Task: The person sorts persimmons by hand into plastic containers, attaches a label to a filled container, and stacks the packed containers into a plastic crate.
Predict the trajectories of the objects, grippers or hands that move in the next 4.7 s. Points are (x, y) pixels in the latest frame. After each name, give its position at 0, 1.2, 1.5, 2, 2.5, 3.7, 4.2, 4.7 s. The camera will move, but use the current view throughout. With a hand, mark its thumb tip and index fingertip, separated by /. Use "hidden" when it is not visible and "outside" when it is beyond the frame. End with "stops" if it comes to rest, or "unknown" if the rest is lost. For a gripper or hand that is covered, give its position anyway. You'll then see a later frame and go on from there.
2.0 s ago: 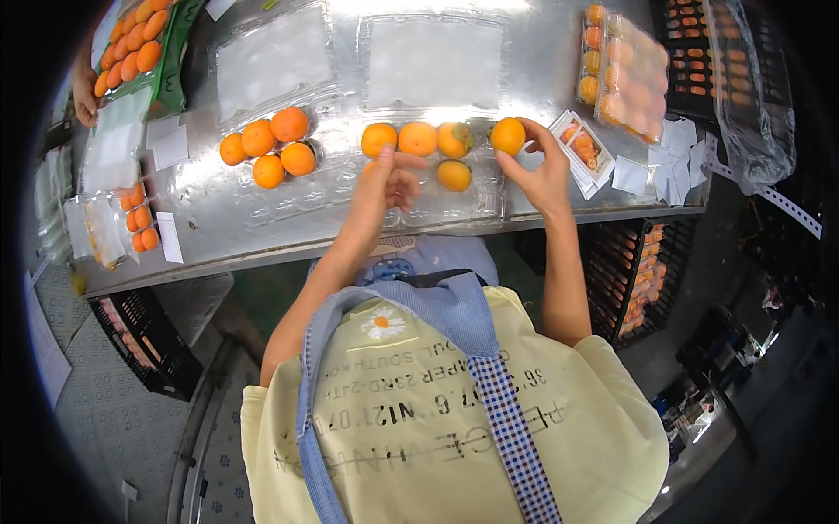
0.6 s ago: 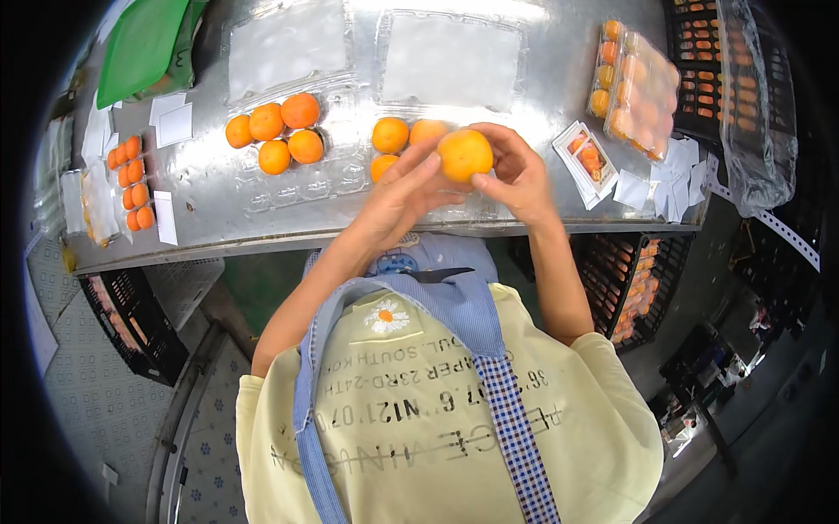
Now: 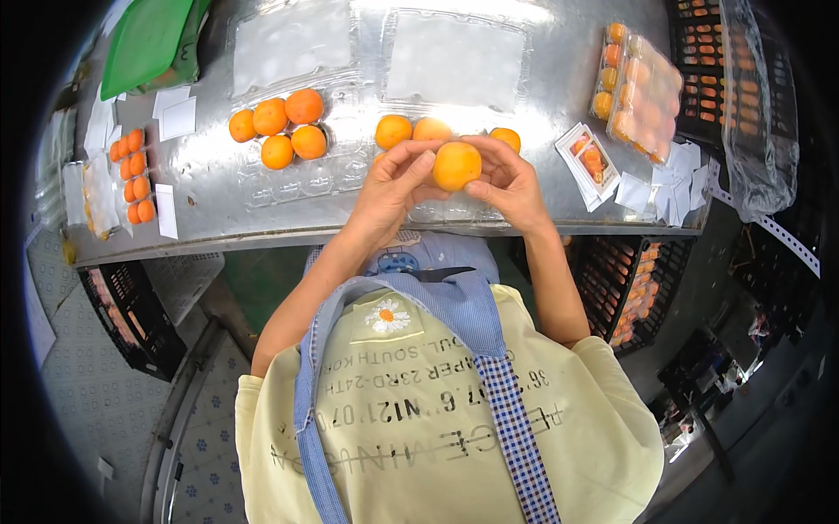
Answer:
green-tinged orange persimmon: (456, 165) (442, 168) (435, 156) (443, 167) (442, 163) (479, 137) (467, 137) (463, 141)
left hand: (425, 153)/(443, 143) (449, 179)/(436, 141) (444, 183)/(432, 132) (444, 190)/(444, 150) (445, 178)/(438, 142) (403, 156)/(408, 147) (397, 165)/(400, 154) (399, 165)/(403, 156)
right hand: (465, 190)/(463, 137) (448, 187)/(450, 144) (454, 175)/(466, 123) (440, 170)/(444, 141) (475, 145)/(449, 153) (480, 156)/(488, 117) (478, 155)/(470, 122) (435, 157)/(427, 117)

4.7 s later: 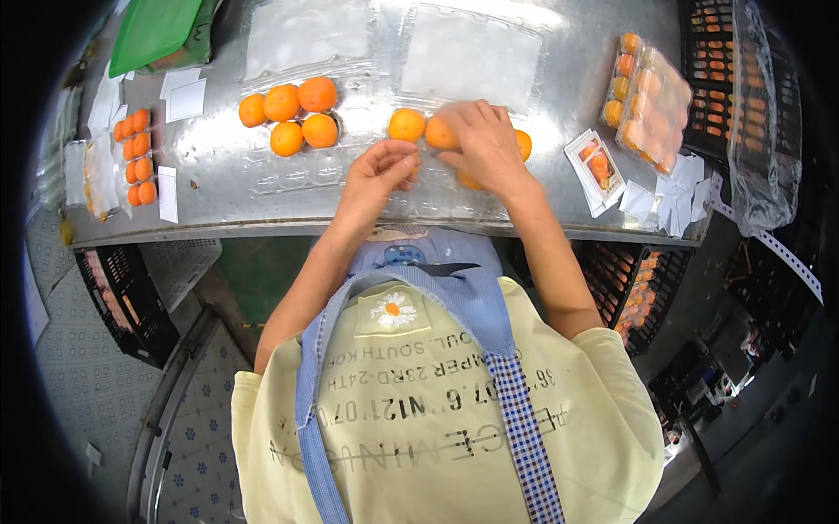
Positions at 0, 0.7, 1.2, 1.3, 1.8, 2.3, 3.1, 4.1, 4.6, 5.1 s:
pale orange persimmon: (443, 132) (434, 155) (406, 150) (407, 155) (418, 182) (444, 133) hidden hidden (443, 130) (443, 130)
yellow-orange persimmon: (406, 126) (406, 126) (406, 126) (406, 126) (406, 126) (406, 126) (405, 126) (407, 141) (787, 99) hidden
left hand: (413, 159)/(416, 150) (413, 143)/(429, 124) (369, 129)/(419, 136) (371, 129)/(422, 140) (390, 135)/(432, 171) (356, 129)/(396, 144) (343, 130)/(376, 137) (409, 167)/(394, 119) (399, 162)/(385, 119) (350, 152)/(340, 127)
right hand: (448, 153)/(443, 113) (442, 182)/(445, 126) (457, 153)/(457, 122) (451, 157)/(449, 125) (428, 205)/(423, 151) (449, 151)/(452, 115) (404, 144)/(410, 109) (407, 155)/(409, 129) unknown

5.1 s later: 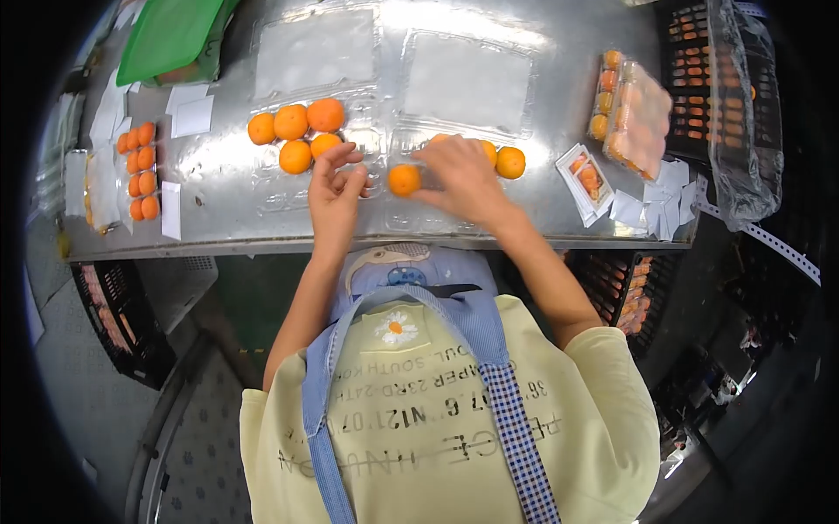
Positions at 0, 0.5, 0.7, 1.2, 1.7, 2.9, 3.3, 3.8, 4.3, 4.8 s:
deep orange persimmon: (405, 181) (409, 177) (411, 184) (376, 189) (382, 192) (383, 187) (393, 189) (418, 151) (390, 187) (380, 193)
left hand: (362, 169)/(352, 145) (358, 186)/(358, 169) (365, 186)/(381, 176) (338, 167)/(392, 182) (344, 169)/(391, 189) (385, 209)/(366, 169) (389, 218)/(376, 169) (359, 186)/(353, 159) (355, 183)/(372, 164) (369, 199)/(367, 169)
right hand: (422, 193)/(422, 153) (409, 199)/(411, 158) (407, 216)/(407, 162) (429, 192)/(420, 164) (409, 193)/(400, 179) (394, 207)/(392, 176) (391, 212)/(395, 170) (417, 176)/(422, 132) (393, 215)/(389, 161) (385, 219)/(380, 168)

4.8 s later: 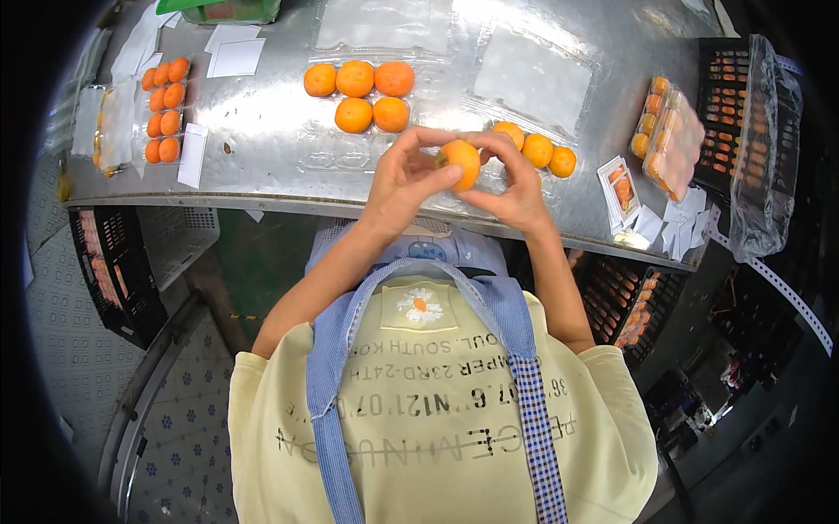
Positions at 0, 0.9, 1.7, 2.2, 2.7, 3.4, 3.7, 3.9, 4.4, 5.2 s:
deep orange persimmon: (458, 165) (477, 132) stops
golden yellow persimmon: (538, 182) (538, 182) (538, 182) (535, 183) (540, 187) (500, 206) (487, 191) (482, 197) (528, 173) (464, 160)
left hand: (458, 167)/(455, 138) (428, 146)/(434, 139) (441, 160)/(445, 150) (456, 172)/(460, 164) (471, 199)/(471, 163) (485, 228)/(497, 179) (471, 197)/(478, 168) (461, 185)/(483, 181) (434, 164)/(442, 151) (322, 141)/(317, 129)
right hand: (459, 192)/(467, 140) (478, 148)/(487, 114) (531, 149)/(550, 134) (523, 189)/(545, 174) (538, 191)/(542, 175) (492, 217)/(494, 179) (499, 212)/(499, 183) (489, 220)/(500, 178) (519, 188)/(537, 157) (468, 177)/(471, 143)

